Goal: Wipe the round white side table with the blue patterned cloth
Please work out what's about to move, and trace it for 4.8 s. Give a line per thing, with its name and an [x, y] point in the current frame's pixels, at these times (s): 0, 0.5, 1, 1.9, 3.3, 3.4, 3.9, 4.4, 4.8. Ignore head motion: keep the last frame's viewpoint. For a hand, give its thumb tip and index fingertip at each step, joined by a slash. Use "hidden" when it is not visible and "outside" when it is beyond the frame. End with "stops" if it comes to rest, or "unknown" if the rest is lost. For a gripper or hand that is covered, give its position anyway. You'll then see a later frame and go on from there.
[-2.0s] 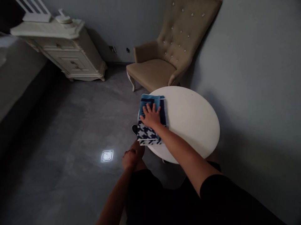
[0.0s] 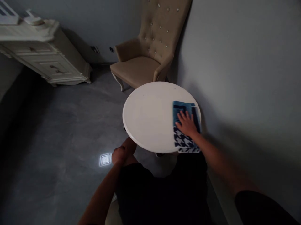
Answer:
blue patterned cloth: [186, 126] [174, 131] [143, 135] [188, 131] [164, 91] [173, 93] [194, 118] [192, 133] [186, 99]
right hand: [176, 123]/[178, 114] [162, 130]/[164, 121] [133, 144]/[132, 132] [180, 131]/[183, 123] [156, 82]/[160, 81] [165, 83]/[169, 82] [188, 111]/[192, 105] [184, 130]/[186, 121] [179, 95]/[182, 89]

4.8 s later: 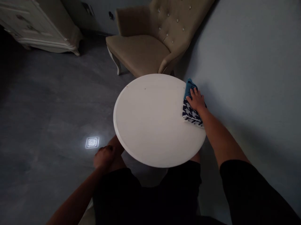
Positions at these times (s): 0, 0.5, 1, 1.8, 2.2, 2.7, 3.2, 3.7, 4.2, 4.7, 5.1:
blue patterned cloth: [193, 104] [193, 118] [186, 142] [187, 103] [182, 150] [184, 116] [182, 94] [179, 144] [177, 122] [178, 92] [175, 126]
right hand: [187, 97]/[191, 90] [184, 113]/[189, 105] [174, 139]/[178, 126] [179, 97]/[184, 90] [169, 149]/[173, 135] [173, 112]/[177, 103] [175, 85]/[179, 79] [166, 140]/[170, 127] [165, 117]/[170, 107] [170, 82]/[175, 77] [164, 121]/[169, 111]

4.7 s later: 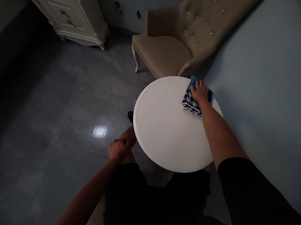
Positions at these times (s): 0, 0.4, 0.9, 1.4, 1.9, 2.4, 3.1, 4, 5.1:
blue patterned cloth: [197, 97] [191, 131] [182, 149] [189, 93] [186, 117] [174, 148] [185, 93] [166, 141] [162, 136]
right hand: [191, 87]/[197, 82] [181, 125]/[186, 115] [169, 141]/[175, 128] [182, 82]/[188, 77] [176, 110]/[183, 102] [160, 147]/[166, 132] [176, 82]/[183, 78] [151, 136]/[157, 122] [148, 131]/[154, 116]

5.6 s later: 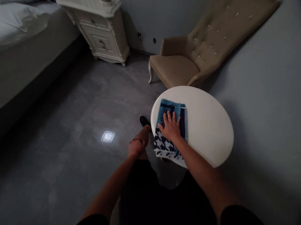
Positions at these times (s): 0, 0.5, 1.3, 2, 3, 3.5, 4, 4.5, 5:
blue patterned cloth: [171, 129] [175, 98] [189, 152] [223, 134] [164, 108] [163, 135] [173, 98] [175, 114] [178, 143]
right hand: [158, 124]/[164, 113] [166, 87]/[171, 85] [177, 159]/[176, 145] [223, 120]/[231, 118] [154, 102]/[158, 95] [148, 132]/[153, 120] [165, 89]/[169, 86] [165, 109]/[170, 102] [163, 142]/[166, 129]

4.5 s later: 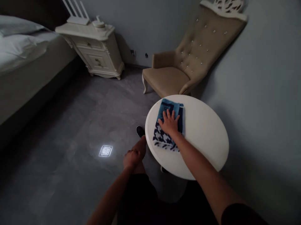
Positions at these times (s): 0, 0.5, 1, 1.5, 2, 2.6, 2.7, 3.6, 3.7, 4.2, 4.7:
blue patterned cloth: [169, 124] [173, 153] [178, 106] [182, 116] [185, 158] [191, 107] [191, 107] [196, 160] [196, 159] [199, 110] [207, 131]
right hand: [159, 119]/[164, 111] [159, 153]/[161, 140] [170, 99]/[174, 95] [173, 111]/[177, 105] [169, 167]/[171, 150] [183, 101]/[187, 96] [184, 99]/[188, 95] [180, 163]/[185, 148] [182, 152]/[186, 139] [192, 103]/[196, 99] [198, 124]/[202, 118]

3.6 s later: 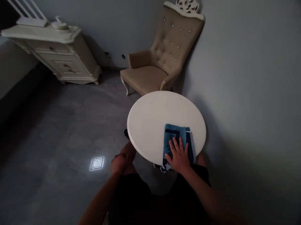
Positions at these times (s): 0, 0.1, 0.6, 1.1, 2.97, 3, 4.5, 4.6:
blue patterned cloth: [178, 148] [178, 147] [178, 103] [186, 120] [194, 153] [193, 154] [194, 142] [192, 147]
right hand: [165, 154]/[168, 139] [166, 143]/[168, 131] [170, 97]/[174, 93] [178, 115]/[181, 109] [190, 151]/[198, 141] [190, 152]/[198, 141] [185, 139]/[188, 130] [184, 146]/[186, 136]

